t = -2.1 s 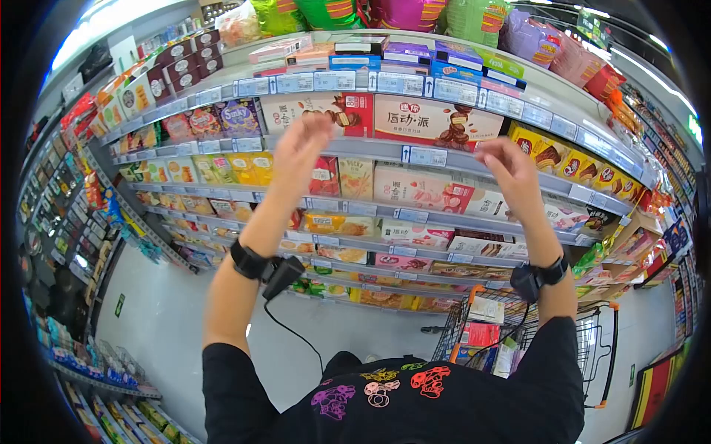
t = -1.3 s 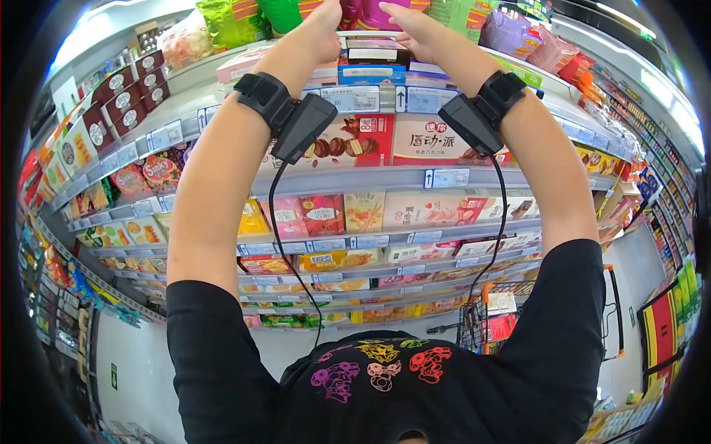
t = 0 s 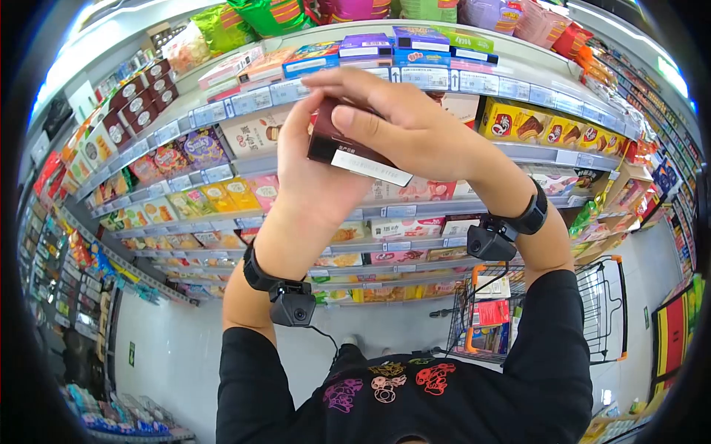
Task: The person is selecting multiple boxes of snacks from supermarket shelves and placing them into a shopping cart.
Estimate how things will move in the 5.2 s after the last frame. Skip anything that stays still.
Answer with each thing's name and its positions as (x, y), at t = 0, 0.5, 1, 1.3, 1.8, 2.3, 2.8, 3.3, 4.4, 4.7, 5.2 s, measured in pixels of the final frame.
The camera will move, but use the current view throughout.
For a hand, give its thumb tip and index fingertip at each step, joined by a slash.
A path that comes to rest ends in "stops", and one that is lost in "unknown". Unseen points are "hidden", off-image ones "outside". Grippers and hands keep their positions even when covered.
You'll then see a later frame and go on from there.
dark brown Pejoy box: (358, 142) (355, 316) (412, 430) (500, 393) (570, 356) (570, 334) (559, 338) (565, 338) (562, 344) stops
left hand: (312, 95)/(341, 82) (279, 298)/(331, 276) outside/(418, 432) (505, 408)/(503, 386) (578, 361)/(573, 350) (581, 330)/(578, 324) (568, 336)/(562, 334) (571, 343)/(566, 342) (420, 383)/(418, 376) (351, 365)/(350, 356) (148, 117)/(158, 114)
right hand: (337, 115)/(313, 93) (332, 369)/(289, 301) outside/(462, 428) (521, 410)/(522, 386) (583, 360)/(587, 351) (574, 336)/(577, 330) (565, 339)/(568, 339) (572, 346)/(572, 344) (442, 392)/(435, 383) (383, 376)/(374, 362) (294, 49)/(287, 48)

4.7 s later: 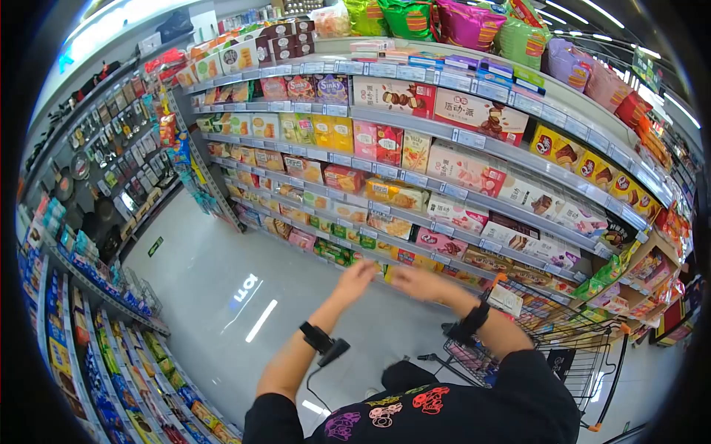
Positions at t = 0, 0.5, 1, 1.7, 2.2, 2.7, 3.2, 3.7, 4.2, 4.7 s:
pink floral Pejoy box: (370, 46) (370, 46) (370, 46) (383, 28) (371, 122) (415, 236) (475, 367) (523, 398) (542, 358) (524, 347)
left hand: (373, 270)/(375, 265) (325, 46)/(327, 48) (355, 22)/(355, 35) (356, 13)/(373, 17) (353, 126)/(353, 96) (415, 222)/(439, 227) (493, 340)/(502, 370) (540, 376)/(536, 388) (538, 358)/(543, 339) (526, 350)/(524, 342)
right hand: (393, 285)/(391, 275) (421, 46)/(417, 46) (388, 19)/(393, 33) (373, 9)/(367, 12) (351, 128)/(376, 108) (391, 243)/(427, 224) (464, 391)/(449, 381) (501, 410)/(501, 411) (543, 367)/(551, 364) (522, 355)/(533, 351)

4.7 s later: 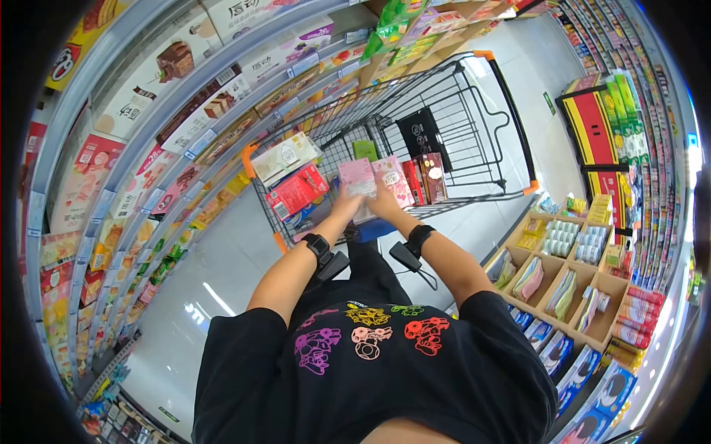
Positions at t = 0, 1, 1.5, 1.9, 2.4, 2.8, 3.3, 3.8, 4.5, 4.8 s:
purple snack box: hidden hidden hidden hidden hidden hidden hidden hidden outside (375, 433)
left hand: (364, 195)/(352, 180) (349, 207)/(342, 201) (150, 347)/(141, 334) unknown
right hand: (366, 199)/(375, 176) (365, 205)/(366, 185) (166, 321)/(142, 293) unknown

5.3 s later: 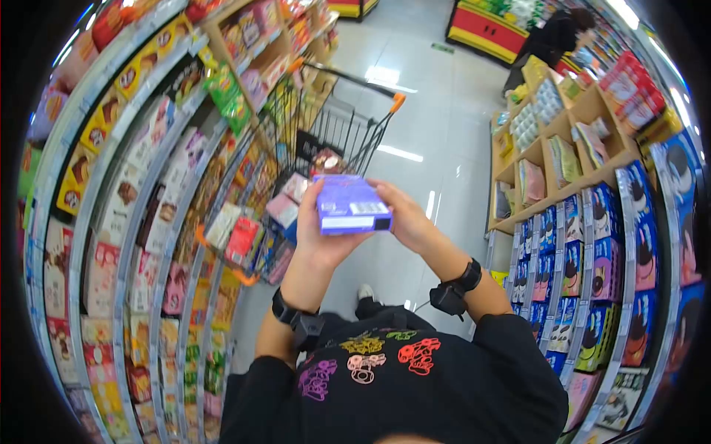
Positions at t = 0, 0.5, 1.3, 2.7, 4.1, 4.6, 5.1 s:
purple snack box: (351, 203) (334, 182) (299, 185) (301, 191) stops
left hand: (321, 180)/(354, 177) (310, 157)/(335, 153) (293, 182)/(286, 181) (228, 256)/(227, 253) unknown
right hand: (380, 188)/(363, 186) (347, 163)/(337, 162) (303, 175)/(299, 168) (266, 188)/(262, 181) unknown

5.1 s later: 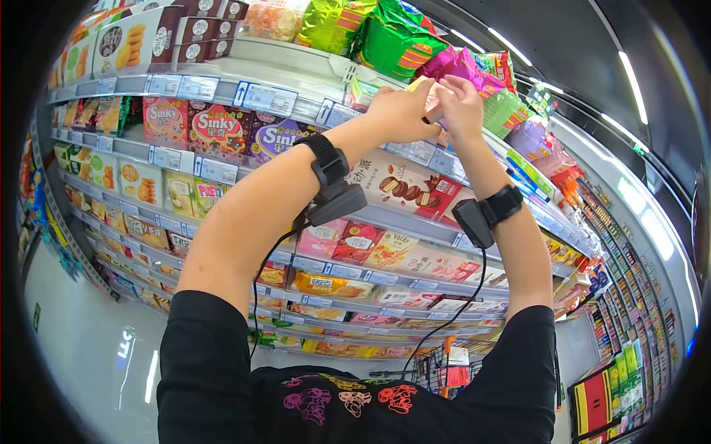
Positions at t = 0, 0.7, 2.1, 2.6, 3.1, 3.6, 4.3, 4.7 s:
peach Pocky box: (428, 98) (473, 99) outside outside outside outside (512, 396) (484, 388)
left hand: (435, 129)/(428, 80) (457, 138)/(477, 103) outside outside outside outside (511, 397)/(509, 387) (487, 391)/(481, 384)
right hand: (440, 86)/(444, 78) (496, 114)/(494, 98) (473, 441)/(460, 434) outside outside outside (521, 405)/(521, 396) (494, 397)/(492, 388)

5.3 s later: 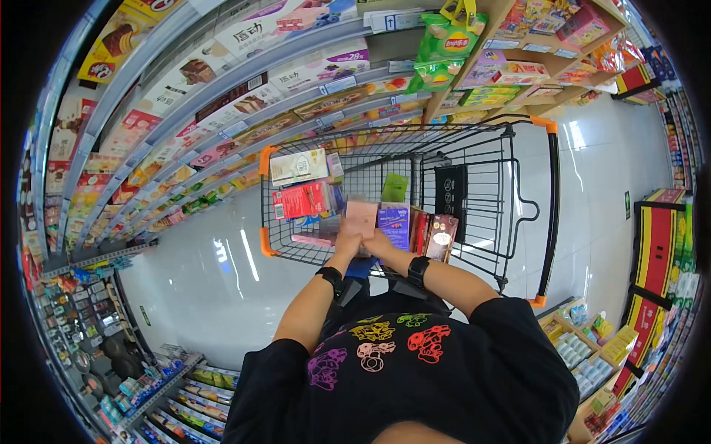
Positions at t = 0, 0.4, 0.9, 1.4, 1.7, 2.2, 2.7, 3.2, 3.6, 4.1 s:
left hand: (356, 237)/(353, 220) (346, 230)/(342, 216) (212, 286)/(213, 276) (130, 251)/(129, 241) (61, 212)/(60, 200) unknown
right hand: (358, 240)/(364, 235) (349, 245)/(361, 229) (220, 296)/(217, 287) (146, 259)/(142, 244) (68, 199)/(68, 187) unknown

